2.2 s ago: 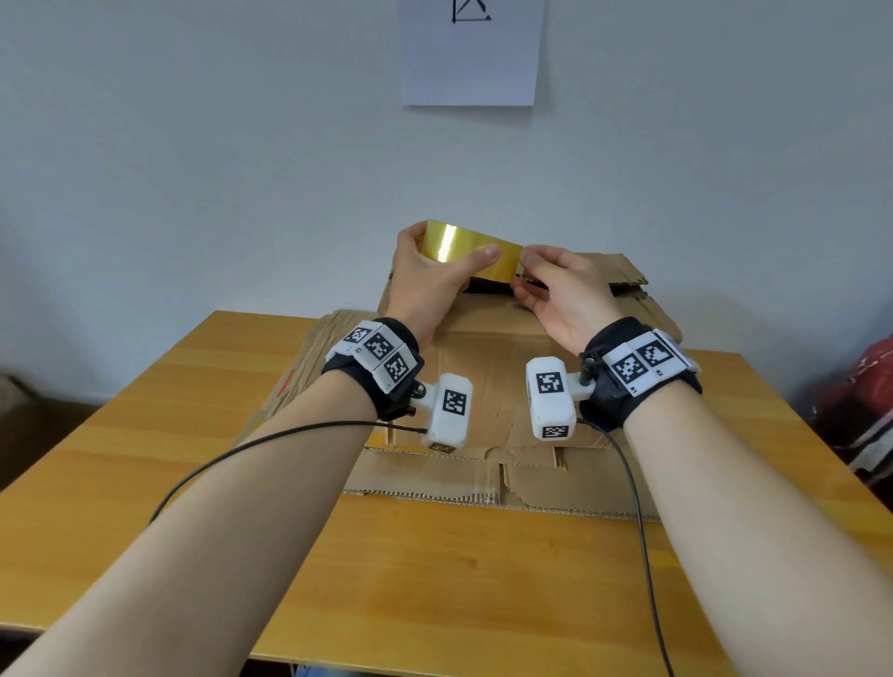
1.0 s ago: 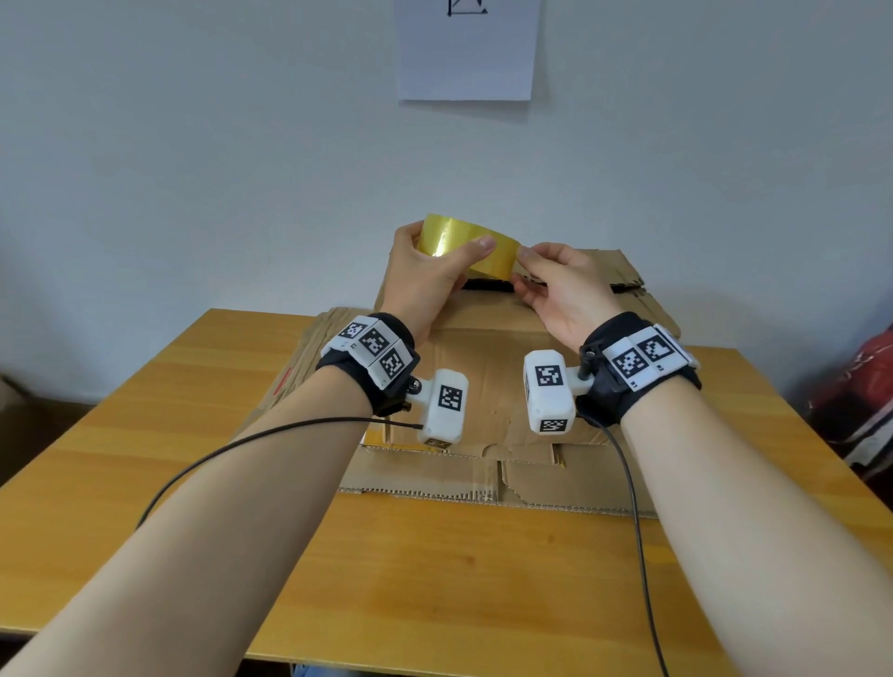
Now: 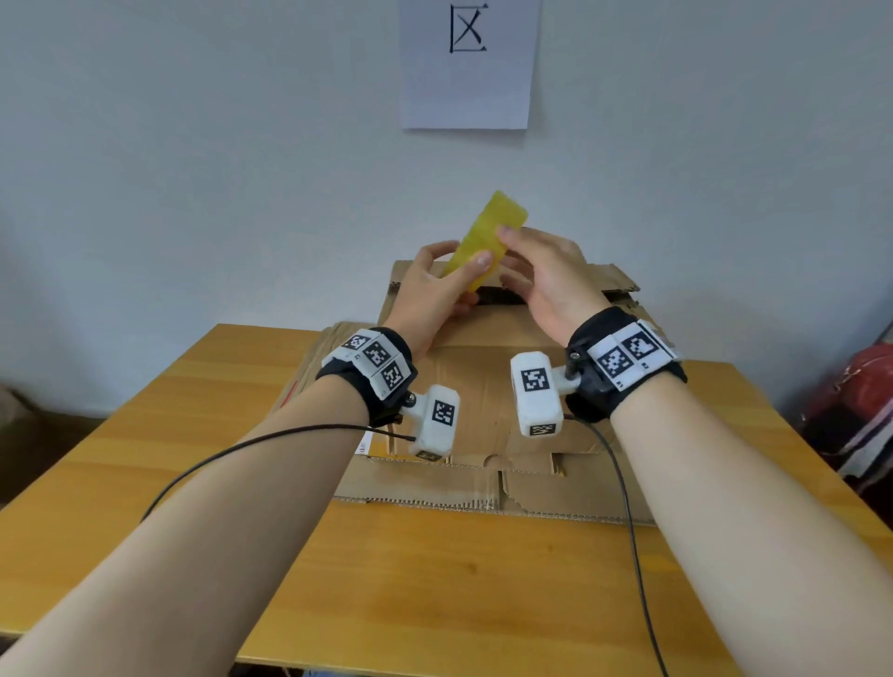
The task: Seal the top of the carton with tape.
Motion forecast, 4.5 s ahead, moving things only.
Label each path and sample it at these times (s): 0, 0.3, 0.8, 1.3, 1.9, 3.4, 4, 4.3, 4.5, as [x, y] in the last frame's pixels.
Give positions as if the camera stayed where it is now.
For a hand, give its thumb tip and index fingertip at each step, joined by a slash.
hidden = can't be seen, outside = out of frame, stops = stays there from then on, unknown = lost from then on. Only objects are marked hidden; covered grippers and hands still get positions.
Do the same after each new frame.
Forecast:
yellow roll of packing tape: [487, 240] [523, 256] [509, 296] [510, 296] [506, 298] [509, 304] stops
left hand: [490, 252]/[461, 245] [478, 260]/[466, 249] [483, 272]/[480, 268] [477, 280]/[478, 279] stops
right hand: [498, 234]/[493, 236] [517, 255]/[519, 259] [496, 292]/[500, 280] [497, 292]/[503, 282] stops

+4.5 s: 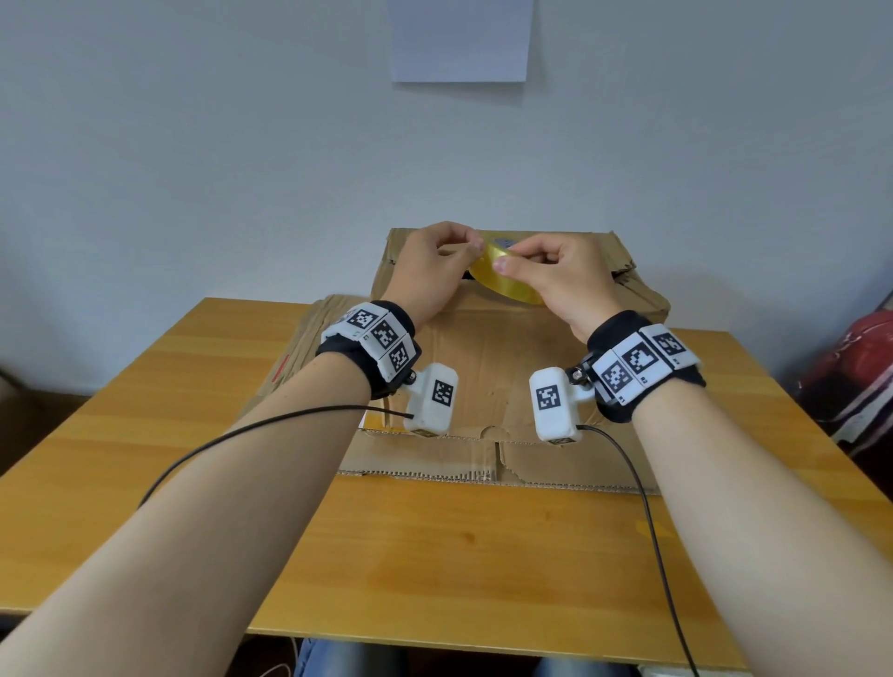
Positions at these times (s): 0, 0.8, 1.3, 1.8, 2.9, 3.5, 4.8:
yellow roll of packing tape: [507, 271] [508, 270] [505, 272] [508, 269] [510, 267] [513, 204] [510, 213]
left hand: [477, 241]/[480, 247] [478, 243]/[478, 236] [469, 240]/[473, 242] [470, 232]/[475, 240] [475, 237]/[482, 240] [465, 158]/[478, 168] [457, 149]/[463, 168]
right hand: [495, 258]/[503, 254] [499, 258]/[506, 253] [497, 260]/[503, 258] [500, 255]/[505, 256] [501, 251]/[507, 255] [482, 223]/[507, 189] [506, 234]/[532, 207]

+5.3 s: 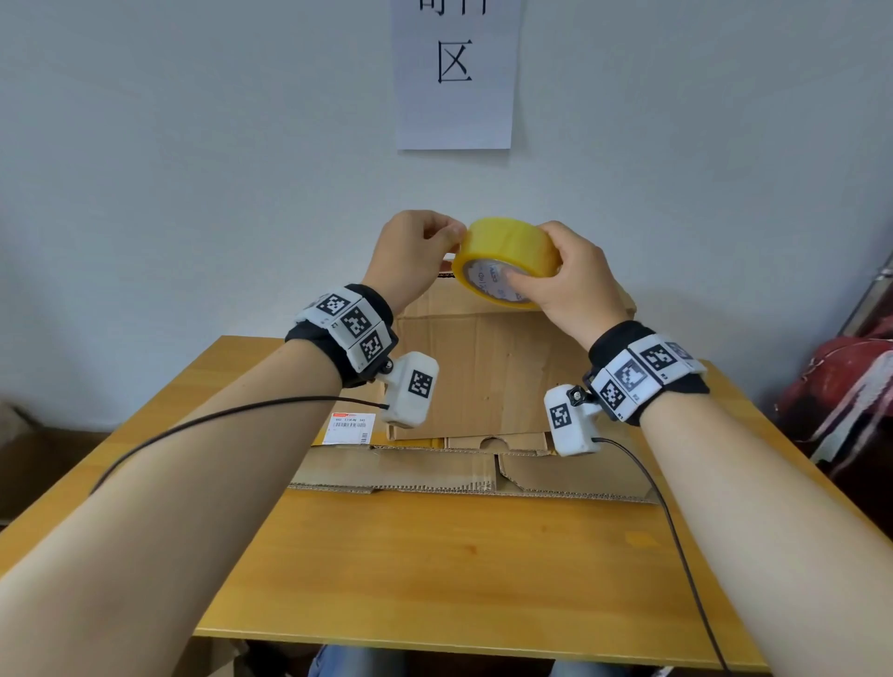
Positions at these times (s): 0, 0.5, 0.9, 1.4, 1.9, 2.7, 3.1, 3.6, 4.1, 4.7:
yellow roll of packing tape: [505, 260] [505, 260] [502, 265] [501, 260] [495, 252] [496, 250] [500, 251] [541, 284] [555, 282] [565, 229]
left hand: [452, 224]/[463, 233] [445, 226]/[461, 236] [445, 223]/[452, 236] [447, 219]/[455, 230] [437, 227]/[443, 235] [414, 222]/[419, 228] [397, 198]/[403, 207] [387, 176]/[395, 185] [380, 169]/[383, 178] [382, 201]/[383, 208]
right hand: [505, 269]/[523, 253] [500, 266]/[524, 255] [498, 271]/[521, 261] [495, 272]/[515, 254] [503, 273]/[520, 251] [505, 269]/[510, 247] [484, 263]/[515, 255] [577, 286]/[569, 251] [585, 257]/[581, 305] [600, 201]/[623, 203]

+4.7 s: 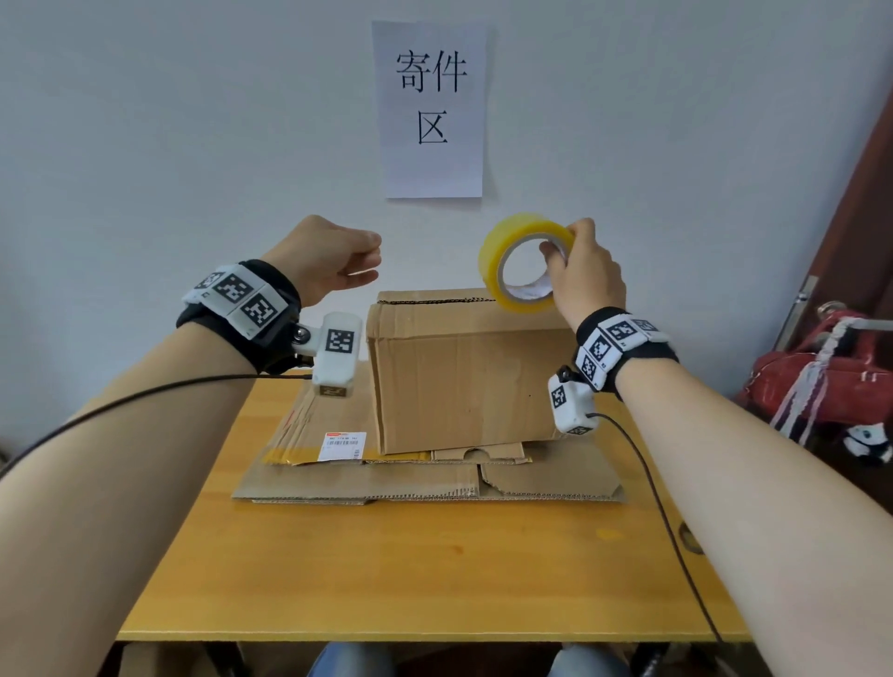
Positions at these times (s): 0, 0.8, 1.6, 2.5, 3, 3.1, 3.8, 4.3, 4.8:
yellow roll of packing tape: [526, 262] [552, 299] [564, 320] [557, 305] [541, 314] [541, 312] [537, 300] [559, 305] [566, 315]
brown cardboard carton: [479, 368] [479, 368] [512, 398] [506, 394] [504, 403] stops
left hand: [379, 242]/[379, 248] [383, 292]/[388, 295] [391, 310]/[395, 315] [393, 316]/[395, 317] [383, 340]/[381, 342] [382, 341]/[380, 344] [376, 327]/[374, 330] [350, 332]/[346, 334] [357, 346]/[351, 349]
right hand: [551, 240]/[570, 242] [567, 295]/[561, 304] [591, 314]/[585, 326] [580, 294]/[583, 286] [578, 308]/[569, 285] [559, 314]/[566, 301] [553, 294]/[560, 301] [596, 300]/[594, 289] [597, 311]/[598, 295]

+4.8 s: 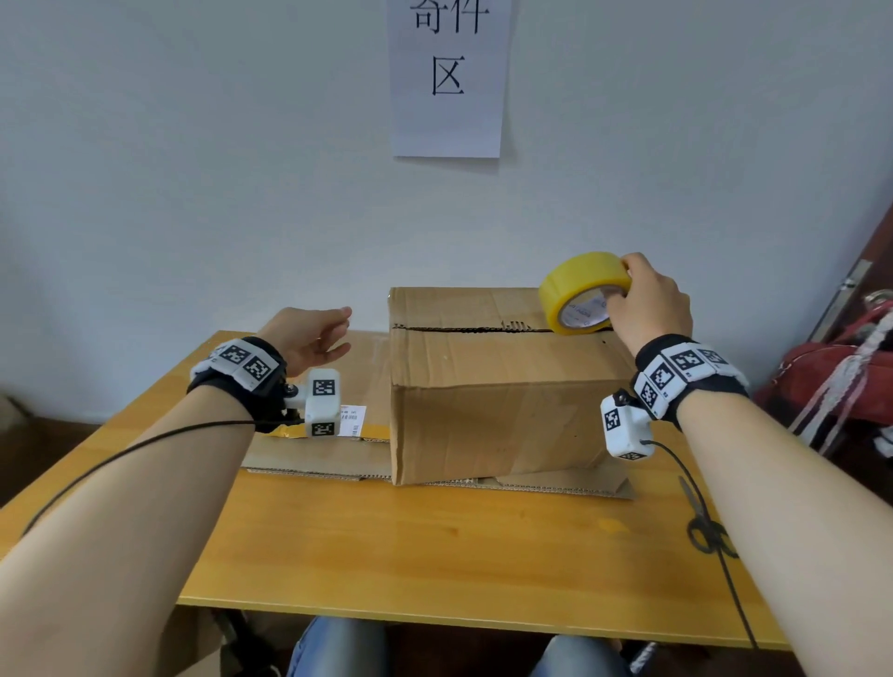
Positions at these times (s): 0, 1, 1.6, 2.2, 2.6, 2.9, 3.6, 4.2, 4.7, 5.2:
yellow roll of packing tape: [583, 292] [611, 295] [603, 300] [599, 301] [594, 299] [602, 298] [593, 298] [519, 292] [527, 294] [515, 284]
brown cardboard carton: [509, 387] [509, 387] [509, 387] [509, 387] [507, 389] [513, 385] [507, 383] [480, 363] [492, 362] [497, 353]
left hand: [352, 316]/[346, 319] [368, 310]/[363, 316] [382, 341]/[381, 344] [387, 350]/[382, 353] [391, 340]/[387, 342] [398, 333]/[396, 369] [392, 297]/[415, 339] [430, 304]/[415, 276] [454, 311]/[436, 299] [460, 296]/[452, 286]
right hand: [619, 288]/[620, 271] [639, 297]/[637, 283] [632, 304]/[628, 287] [626, 303]/[626, 288] [627, 306]/[630, 288] [630, 301]/[637, 294] [619, 298]/[626, 299] [518, 309]/[537, 312] [520, 313]/[543, 324] [493, 308]/[504, 302]

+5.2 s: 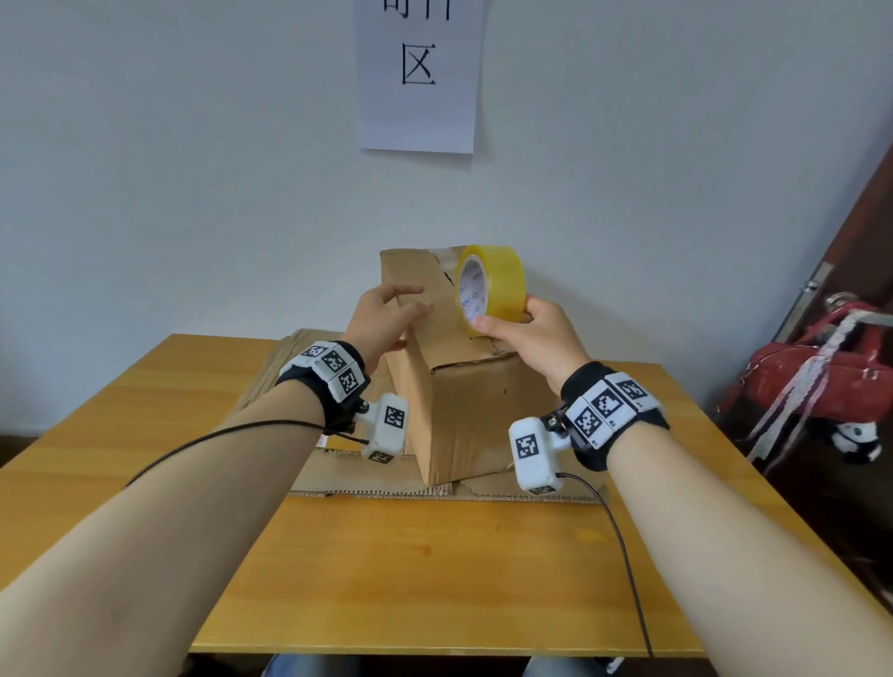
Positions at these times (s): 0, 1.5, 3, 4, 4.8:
yellow roll of packing tape: [490, 289] [504, 304] [529, 337] [536, 356] [532, 392]
left hand: [432, 301]/[423, 290] [500, 374]/[443, 312] [505, 370]/[467, 331] [485, 371]/[453, 359] [488, 361]/[460, 356]
right hand: [467, 316]/[478, 308] [499, 283]/[499, 297] [518, 278]/[514, 313] [513, 286]/[530, 314] [515, 337]/[522, 364]

